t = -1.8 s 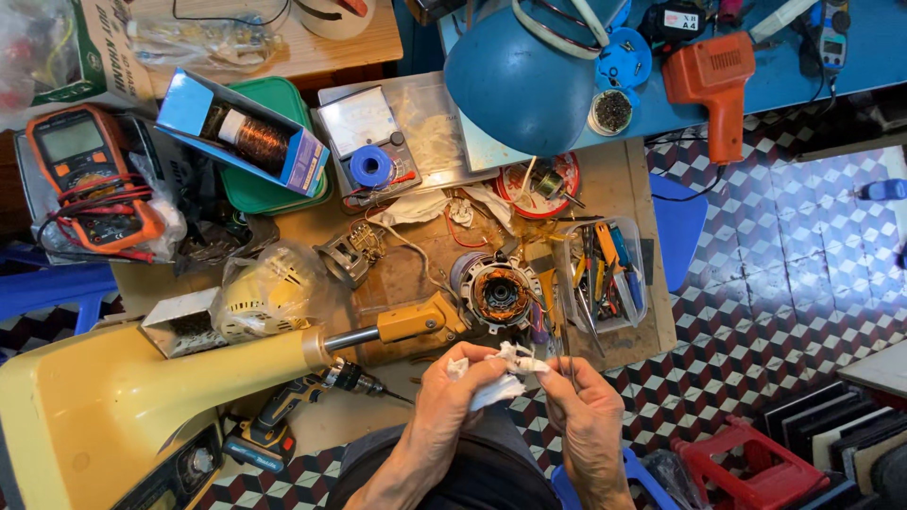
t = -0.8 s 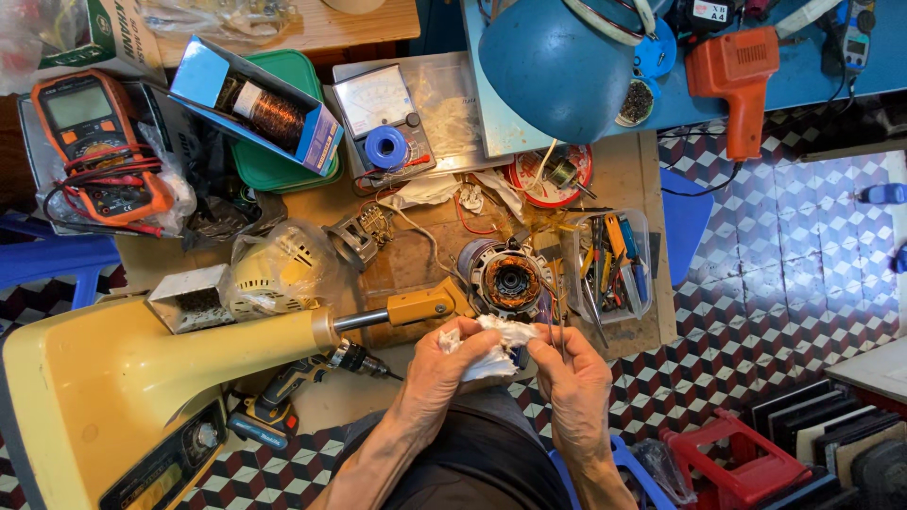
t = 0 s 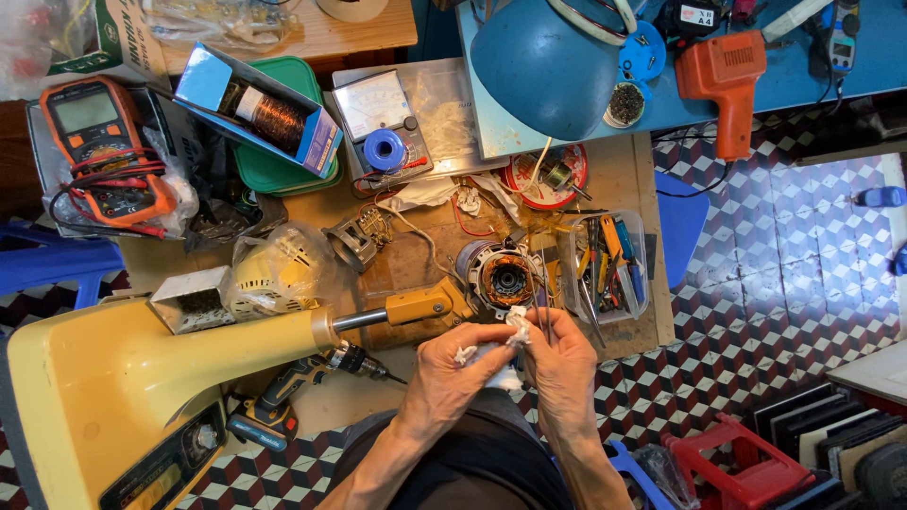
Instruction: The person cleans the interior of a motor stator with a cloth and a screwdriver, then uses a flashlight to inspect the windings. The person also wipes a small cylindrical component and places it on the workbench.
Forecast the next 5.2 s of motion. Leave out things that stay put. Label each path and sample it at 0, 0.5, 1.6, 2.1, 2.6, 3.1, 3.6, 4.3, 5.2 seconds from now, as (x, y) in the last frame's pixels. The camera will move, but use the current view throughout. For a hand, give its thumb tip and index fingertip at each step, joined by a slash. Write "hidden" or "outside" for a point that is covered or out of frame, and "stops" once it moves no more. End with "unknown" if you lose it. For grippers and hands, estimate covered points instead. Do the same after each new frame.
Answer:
large white tissue: (496, 363) (476, 339) (462, 366) (460, 329) (488, 296) hidden hidden hidden hidden
small torn wad of white tissue: (517, 326) (497, 312) (495, 338) (515, 300) (519, 291) (522, 284) (526, 277) hidden hidden
metal tweezers: (544, 317) (543, 331) (531, 361) (557, 321) (543, 294) (533, 272) stops
left hand: (509, 355)/(514, 330) (493, 326)/(485, 299) (484, 349)/(492, 308) (485, 334)/(481, 285) (525, 325)/(488, 236) (524, 312)/(489, 227) (536, 305)/(498, 225) (534, 303)/(500, 216) (534, 304)/(496, 214)
right hand: (526, 323)/(525, 316) (557, 355)/(549, 335) (546, 381)/(540, 386) (569, 339)/(582, 358) (544, 271)/(549, 274) (553, 283)/(556, 285) (549, 273)/(558, 286) (551, 278)/(544, 265) (552, 283)/(560, 279)

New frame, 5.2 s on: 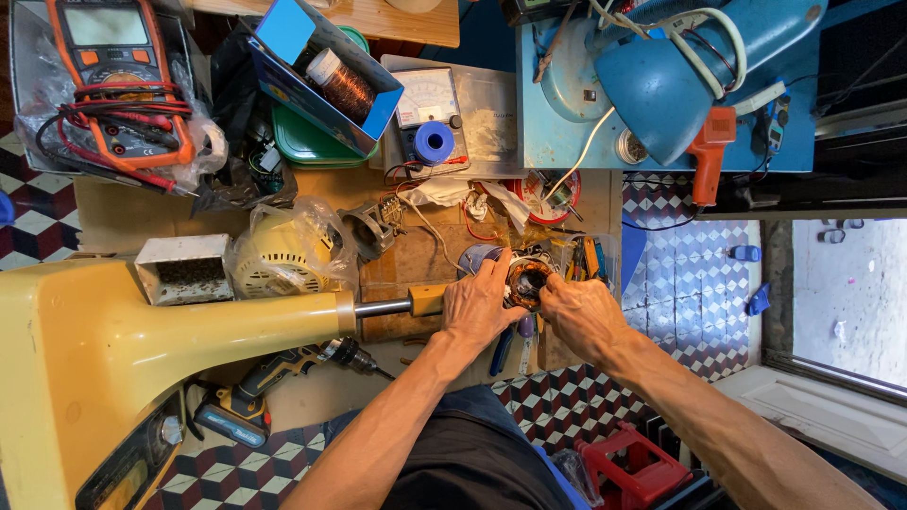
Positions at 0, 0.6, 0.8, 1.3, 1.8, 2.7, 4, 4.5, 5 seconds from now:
right hand: (547, 297)/(553, 294) (537, 288)/(547, 294) (552, 297)/(537, 285) (538, 295)/(537, 286) (529, 278)/(537, 278) (534, 266)/(532, 282) (537, 298)/(514, 274) (530, 278)/(536, 285) (537, 298)/(515, 278)

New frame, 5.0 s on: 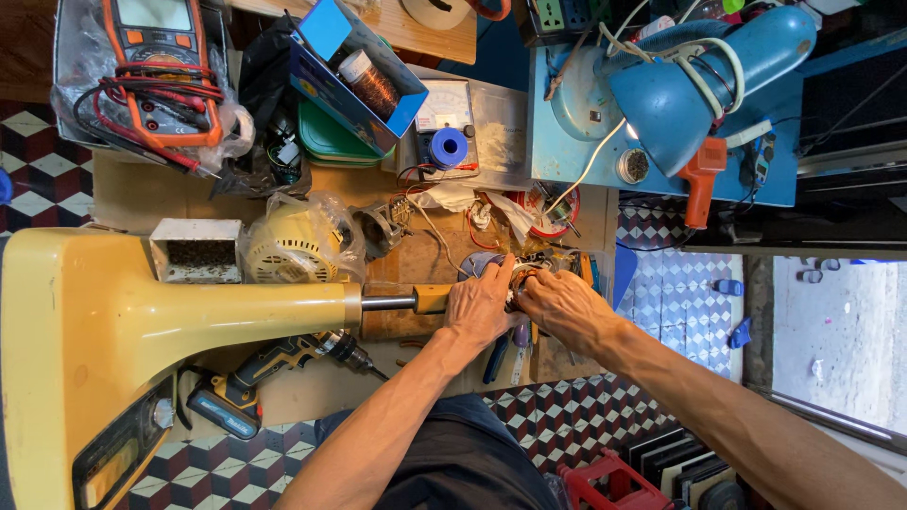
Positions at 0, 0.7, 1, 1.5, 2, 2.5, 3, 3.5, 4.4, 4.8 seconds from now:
large white tissue: hidden hidden hidden hidden hidden (503, 297) (515, 304) (508, 274) (443, 239) (452, 265)
small torn wad of white tissue: hidden hidden hidden hidden hidden (557, 275) (539, 267) hidden hidden hidden
metal tweezers: hidden hidden hidden hidden hidden (587, 292) (560, 296) (534, 300) (584, 347) (585, 311)
left hand: (535, 314)/(519, 231) (541, 312)/(517, 233) (537, 316)/(517, 231) (539, 317)/(517, 234) (536, 318)/(514, 235) (532, 320)/(508, 244) (539, 289)/(524, 260) (522, 245)/(516, 237) (474, 209)/(447, 207) (454, 252)/(457, 242)
right hand: (537, 310)/(517, 289) (535, 283)/(544, 304) (535, 298)/(525, 288) (536, 305)/(530, 291) (538, 281)/(544, 301) (619, 311)/(605, 314) (584, 313)/(559, 312) (556, 321)/(537, 316) (577, 367)/(565, 345) (567, 320)/(554, 309)

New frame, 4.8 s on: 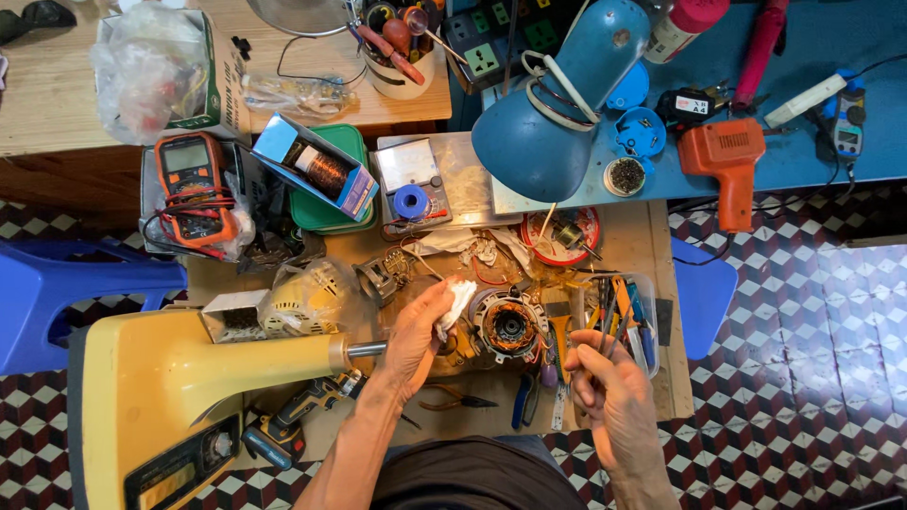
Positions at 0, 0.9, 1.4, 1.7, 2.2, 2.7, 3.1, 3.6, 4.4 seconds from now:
large white tissue: (455, 303) (493, 342) (518, 363) (513, 395) (507, 319) (568, 290) (551, 322) (493, 341) (368, 496)
metal tweezers: (612, 340) (548, 344) (595, 371) (575, 374) (599, 329) (594, 315) (587, 321) (621, 341) hidden
black flashlight with white label: (686, 106) (686, 106) (686, 106) (686, 106) (686, 106) (686, 106) (686, 106) (686, 106) (668, 67)
left hand: (448, 291)/(463, 279) (463, 322)/(491, 321) (486, 387)/(495, 343) (520, 406)/(536, 401) (512, 302)/(519, 323) (562, 289)/(577, 291) (545, 308)/(562, 305) (481, 318)/(490, 316) (314, 471)/(342, 473)
right hand: (588, 351)/(577, 340) (520, 348)/(521, 349) (563, 363)/(557, 370) (555, 379)/(549, 376) (579, 332)/(569, 322) (570, 320)/(560, 321) (564, 332)/(557, 337) (613, 335)/(617, 315) (638, 82)/(665, 34)

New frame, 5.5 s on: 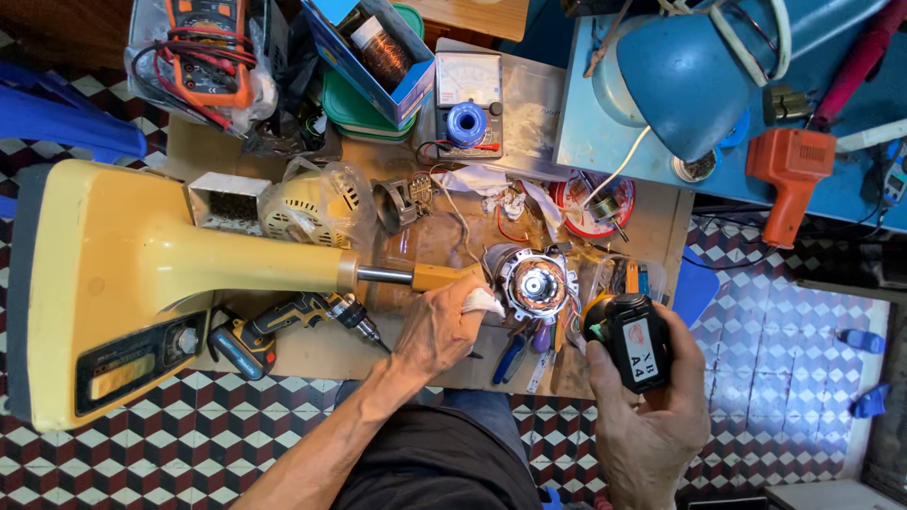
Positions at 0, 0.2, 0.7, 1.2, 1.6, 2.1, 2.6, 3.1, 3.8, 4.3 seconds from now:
large white tissue: (480, 300) (476, 299) (474, 299) (469, 312) (460, 323) (463, 328) (483, 367) (471, 368) (471, 349) (477, 345)
black flashlight with white label: (629, 341) (607, 356) (573, 371) (551, 374) (547, 374) (545, 373) (542, 362) (535, 361) (535, 353) (533, 352)
left hand: (482, 300)/(487, 292) (479, 299)/(483, 291) (477, 301)/(480, 284) (470, 312)/(469, 304) (459, 324)/(474, 302) (469, 327)/(481, 315) (497, 407)/(525, 320) (503, 389)/(524, 324) (511, 372)/(497, 321) (505, 379)/(502, 325)
right hand: (593, 348)/(657, 309) (573, 366)/(635, 329) (539, 389)/(592, 348) (515, 393)/(557, 353) (505, 400)/(543, 350) (502, 400)/(544, 348) (505, 393)/(549, 340) (495, 406)/(542, 345) (588, 380)/(609, 376) (612, 334)/(620, 330)

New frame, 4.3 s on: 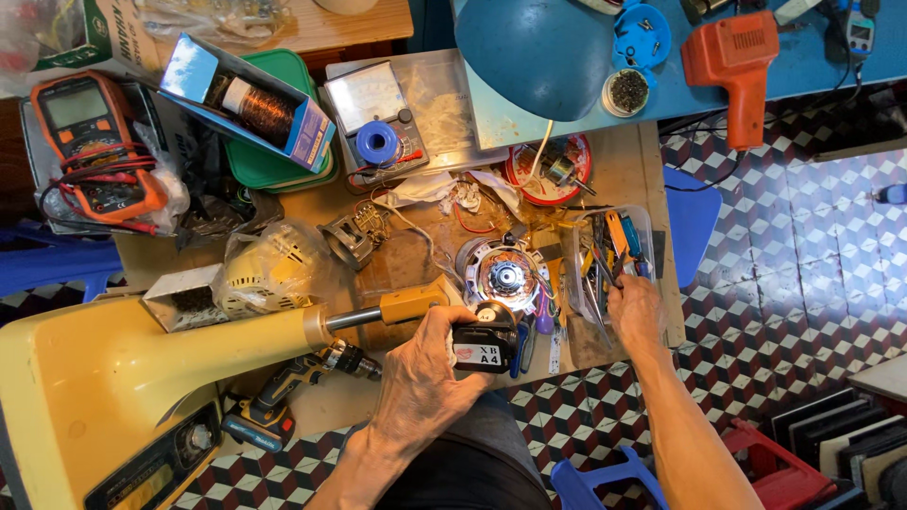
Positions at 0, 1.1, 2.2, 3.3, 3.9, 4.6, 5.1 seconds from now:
metal tweezers: (618, 268) (587, 296) (550, 286) (556, 299) (663, 230) (565, 294) (548, 292)
right hand: (608, 281)/(615, 274) (604, 298)/(593, 287) (537, 291)/(531, 273) (566, 299)/(564, 285) (690, 233)/(689, 227) (556, 299)/(559, 283) (539, 294)/(537, 279)

